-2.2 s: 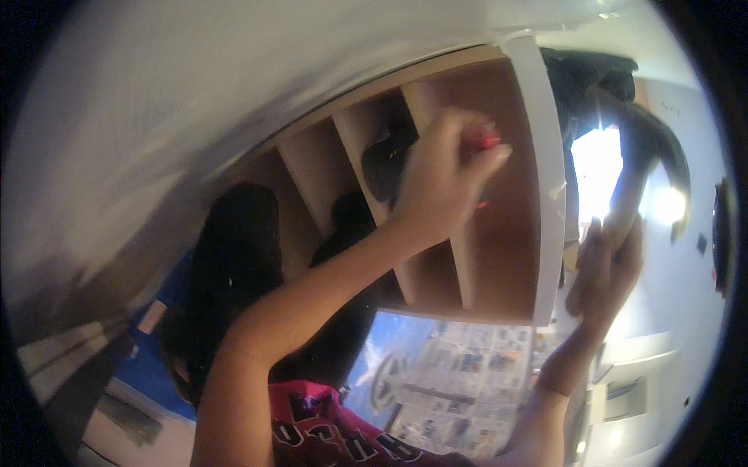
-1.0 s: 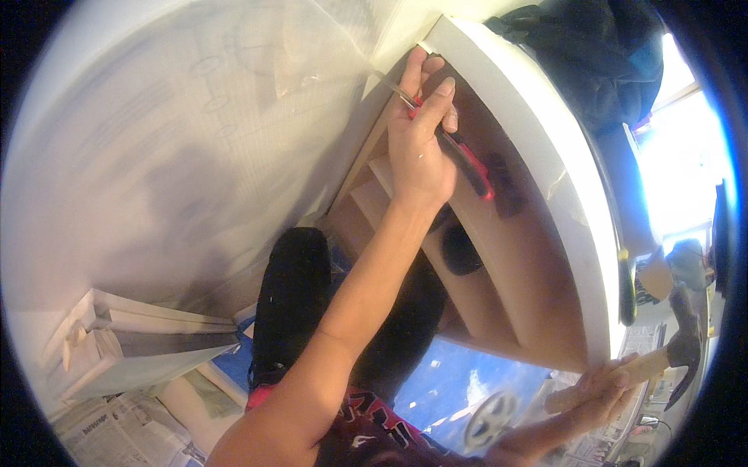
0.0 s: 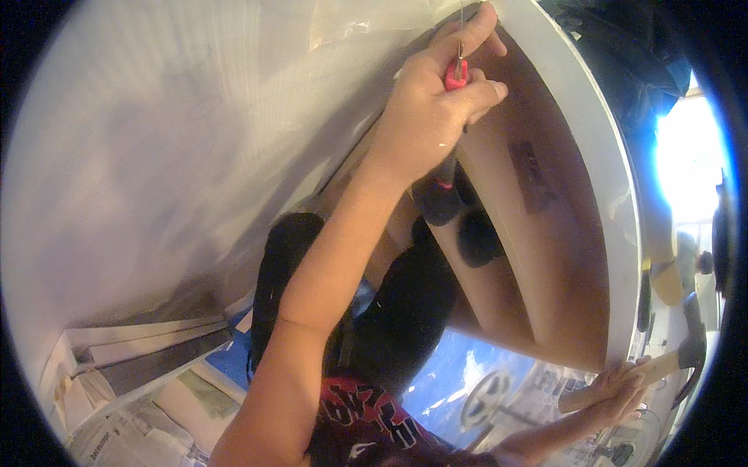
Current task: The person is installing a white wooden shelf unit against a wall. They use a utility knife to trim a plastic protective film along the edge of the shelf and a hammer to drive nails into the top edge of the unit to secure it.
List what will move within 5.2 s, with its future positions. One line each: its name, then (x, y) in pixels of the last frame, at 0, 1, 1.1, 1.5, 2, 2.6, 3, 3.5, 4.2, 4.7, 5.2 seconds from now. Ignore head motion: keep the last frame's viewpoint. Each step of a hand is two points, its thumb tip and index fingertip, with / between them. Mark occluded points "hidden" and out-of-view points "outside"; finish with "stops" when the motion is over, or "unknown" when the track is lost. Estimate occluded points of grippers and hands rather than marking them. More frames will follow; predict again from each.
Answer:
claw hammer with wooden handle: (652, 370) (652, 360) (668, 343) (645, 175) (628, 168) (655, 191) stops
red and black utility knife: (453, 105) (432, 197) (396, 236) (385, 283) (469, 249) (579, 148) (563, 111) (548, 82) (552, 73) (557, 79) (562, 90)
left hand: (506, 93)/(498, 18) (458, 187)/(444, 118) (433, 215)/(428, 162) (427, 248)/(437, 193) (494, 170)/(497, 181) (487, 69)/(478, 15) (447, 70)/(483, 13) (444, 75)/(477, 30) (469, 53)/(478, 27) (512, 95)/(553, 63) (519, 114)/(596, 68)
right hand: (642, 376)/(647, 356) (635, 382)/(643, 360) (652, 357)/(664, 338) (649, 195)/(668, 160) (640, 184)/(653, 149) (566, 182)/(605, 138) (557, 160)/(572, 94) (557, 140)/(556, 65) (571, 145)/(559, 48) (573, 151)/(569, 62) (574, 152)/(574, 87)

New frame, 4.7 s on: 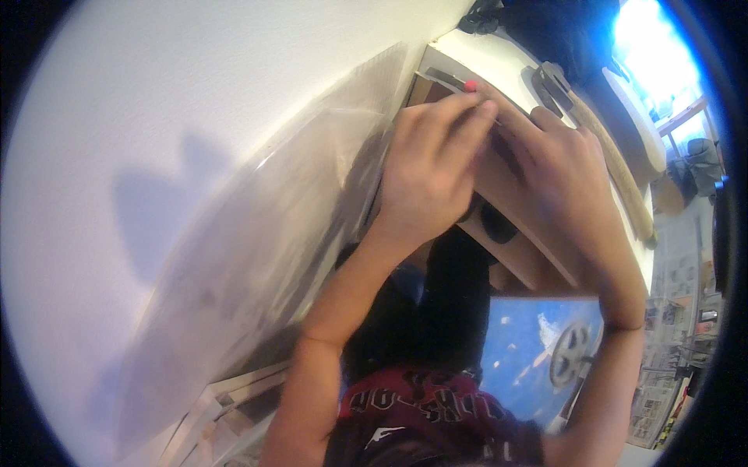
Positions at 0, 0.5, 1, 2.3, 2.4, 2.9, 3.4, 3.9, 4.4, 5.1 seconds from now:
red and black utility knife: (486, 103) (495, 104) (491, 110) (501, 98) (498, 98) (494, 97) (492, 96) (494, 95) (482, 95) (595, 155)
left hand: (456, 139)/(474, 100) (471, 140)/(507, 83) (456, 140)/(494, 81) (422, 76)/(428, 76) (426, 78)/(430, 79) (419, 106)/(413, 97) (414, 116)/(406, 95) (446, 121)/(463, 68) (436, 124)/(451, 68) (430, 79)/(417, 80)
right hand: (520, 148)/(488, 87) (523, 146)/(503, 98) (519, 138)/(491, 97) (519, 125)/(497, 79) (516, 122)/(491, 78) (510, 114)/(477, 80) (514, 116)/(480, 77) (525, 122)/(484, 75) (515, 121)/(470, 78) (595, 172)/(610, 132)

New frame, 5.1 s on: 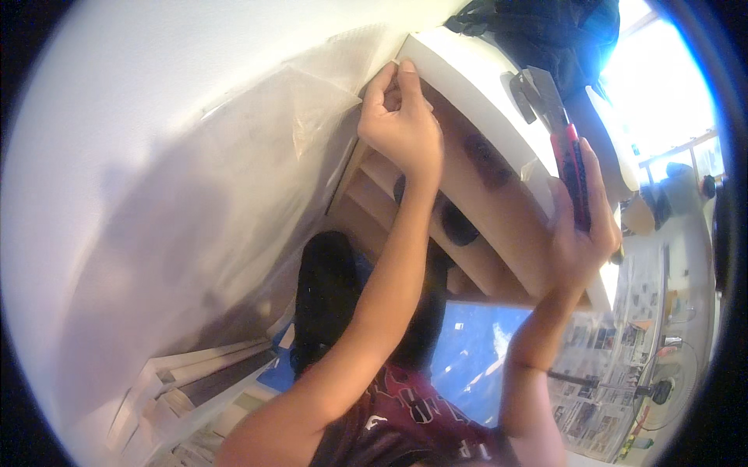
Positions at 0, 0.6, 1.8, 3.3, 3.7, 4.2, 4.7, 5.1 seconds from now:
red and black utility knife: (569, 163) (572, 162) (357, 154) (355, 115) (363, 114) (361, 113) (365, 104) (368, 109)
left hand: (412, 70)/(400, 72) (395, 78)/(383, 69) (354, 74)/(375, 60) (346, 69)/(379, 48) (362, 74)/(383, 58) (372, 68)/(382, 54) (384, 54)/(398, 33) (378, 55)/(382, 37)
right hand: (567, 181)/(588, 142) (565, 177)/(594, 139) (341, 171)/(360, 150) (340, 127)/(361, 110) (356, 123)/(372, 99) (350, 129)/(371, 103) (357, 121)/(377, 91) (358, 121)/(377, 95)

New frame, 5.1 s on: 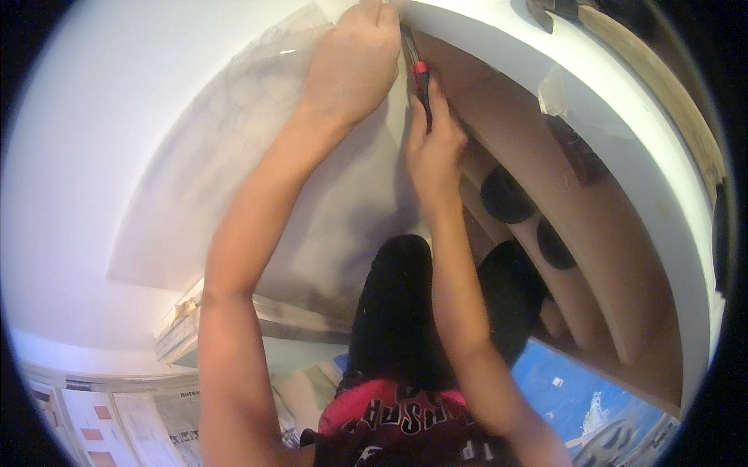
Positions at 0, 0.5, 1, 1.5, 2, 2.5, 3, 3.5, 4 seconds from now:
red and black utility knife: (422, 88) (448, 109) (443, 110) (430, 106) (430, 96) (473, 137) (549, 235) (597, 331) (638, 332)
left hand: (385, 31)/(384, 15) (415, 42)/(413, 31) (398, 43)/(402, 32) (401, 27)/(395, 24) (402, 28)/(398, 23) (403, 103)/(400, 83) (471, 116)/(450, 61) (426, 59)/(448, 13) (436, 79)/(467, 44)
right hand: (414, 100)/(429, 73) (442, 120)/(460, 93) (433, 126)/(451, 94) (423, 117)/(438, 80) (424, 113)/(429, 72) (452, 136)/(487, 115) (533, 236)/(552, 211) (581, 340)/(601, 320) (616, 344)/(653, 311)

